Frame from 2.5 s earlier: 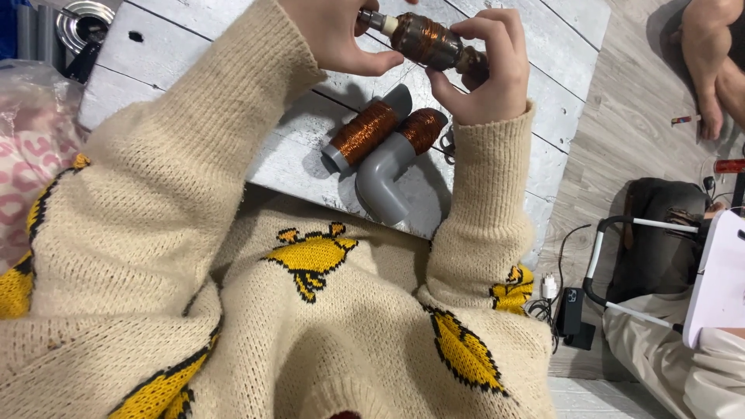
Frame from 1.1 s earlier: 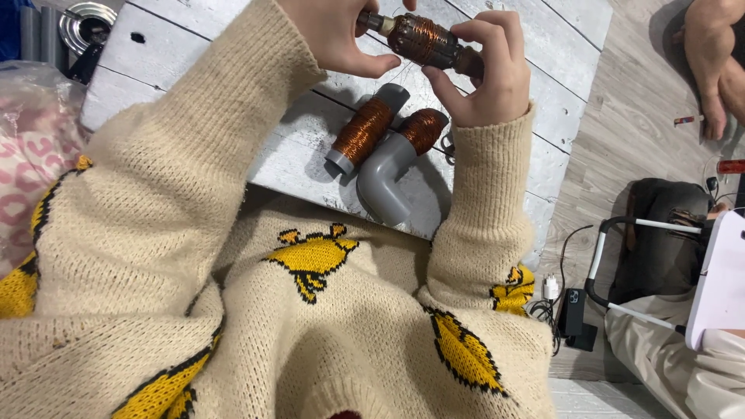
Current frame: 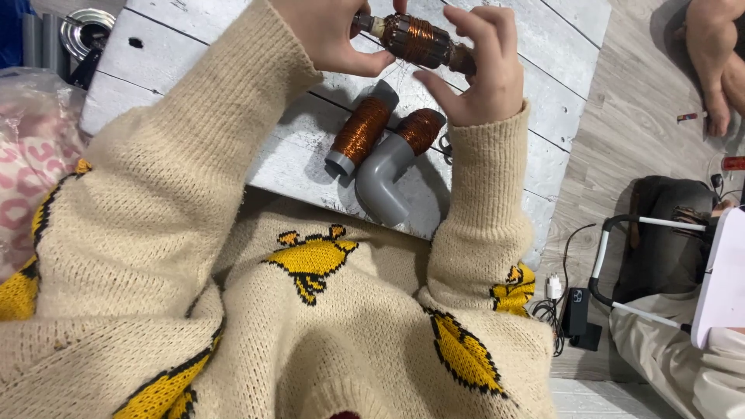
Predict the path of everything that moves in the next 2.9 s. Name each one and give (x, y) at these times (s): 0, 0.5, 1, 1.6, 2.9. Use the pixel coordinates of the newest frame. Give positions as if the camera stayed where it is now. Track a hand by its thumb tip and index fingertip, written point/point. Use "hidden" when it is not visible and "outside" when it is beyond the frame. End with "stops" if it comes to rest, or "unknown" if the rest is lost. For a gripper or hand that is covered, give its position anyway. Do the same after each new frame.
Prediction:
left hand: (392, 56)/(399, 11) (393, 56)/(397, 14) (398, 60)/(402, 11) (386, 51)/(391, 21) (389, 41)/(358, 26)
right hand: (414, 68)/(450, 20) (413, 68)/(451, 19) (417, 64)/(447, 27) (418, 62)/(444, 28) (407, 69)/(434, 30)

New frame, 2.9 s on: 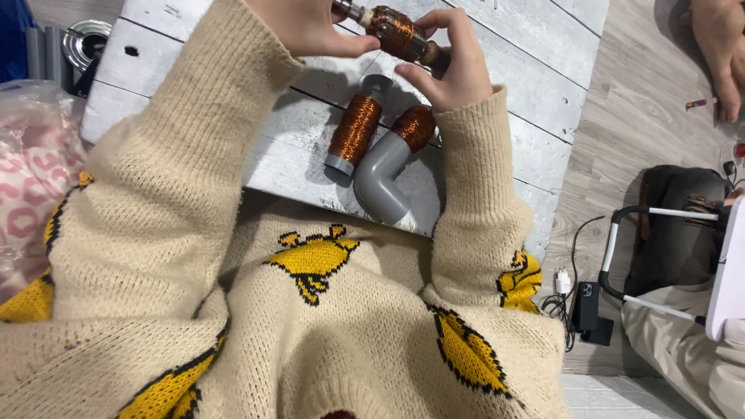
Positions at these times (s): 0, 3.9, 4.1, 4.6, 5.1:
motor armature wound with copper wire: (396, 34) (373, 39) (369, 43) (355, 37) (351, 39)
left hand: (379, 39)/(346, 26) (403, 1)/outside (405, 0)/(382, 29) (401, 0)/(365, 42) outside/(354, 35)
right hand: (398, 66)/(422, 26) (388, 51)/(395, 33) (383, 52)/(389, 35) (381, 52)/(383, 44) (384, 50)/(379, 50)

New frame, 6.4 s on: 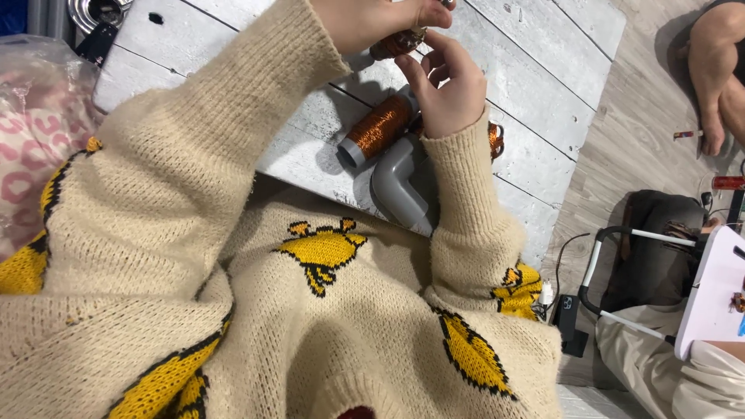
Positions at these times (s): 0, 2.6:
left hand: (449, 12)/(443, 22) (446, 9)/(426, 29)
right hand: (403, 59)/(419, 38) (411, 59)/(429, 17)

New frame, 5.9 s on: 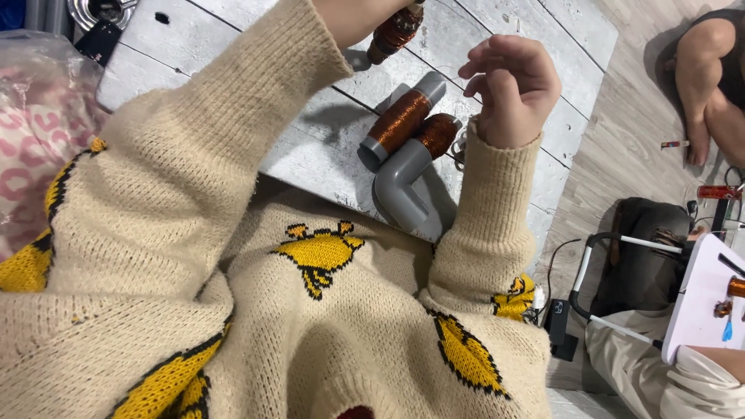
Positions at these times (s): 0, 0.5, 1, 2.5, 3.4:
right hand: (493, 79)/(491, 51) (460, 56)/(455, 38) (443, 55)/(442, 37) (416, 45)/(420, 49) (414, 50)/(421, 40)

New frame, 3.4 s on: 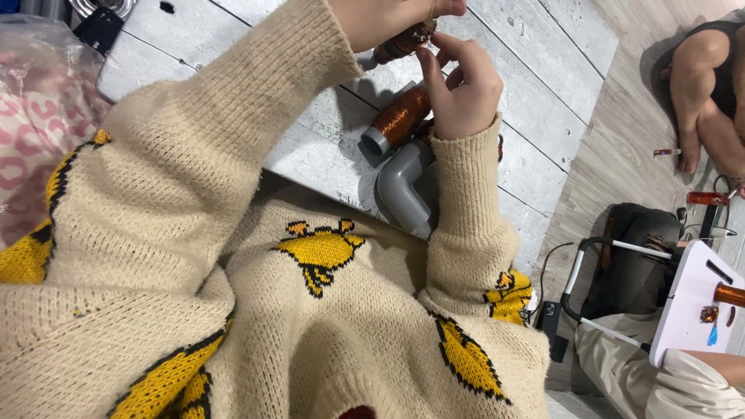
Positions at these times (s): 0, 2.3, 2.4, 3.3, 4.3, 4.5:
right hand: (424, 50)/(432, 39) (418, 56)/(432, 36) (424, 59)/(428, 46) (396, 67)/(416, 69) (417, 60)/(425, 66) (430, 58)/(437, 75)

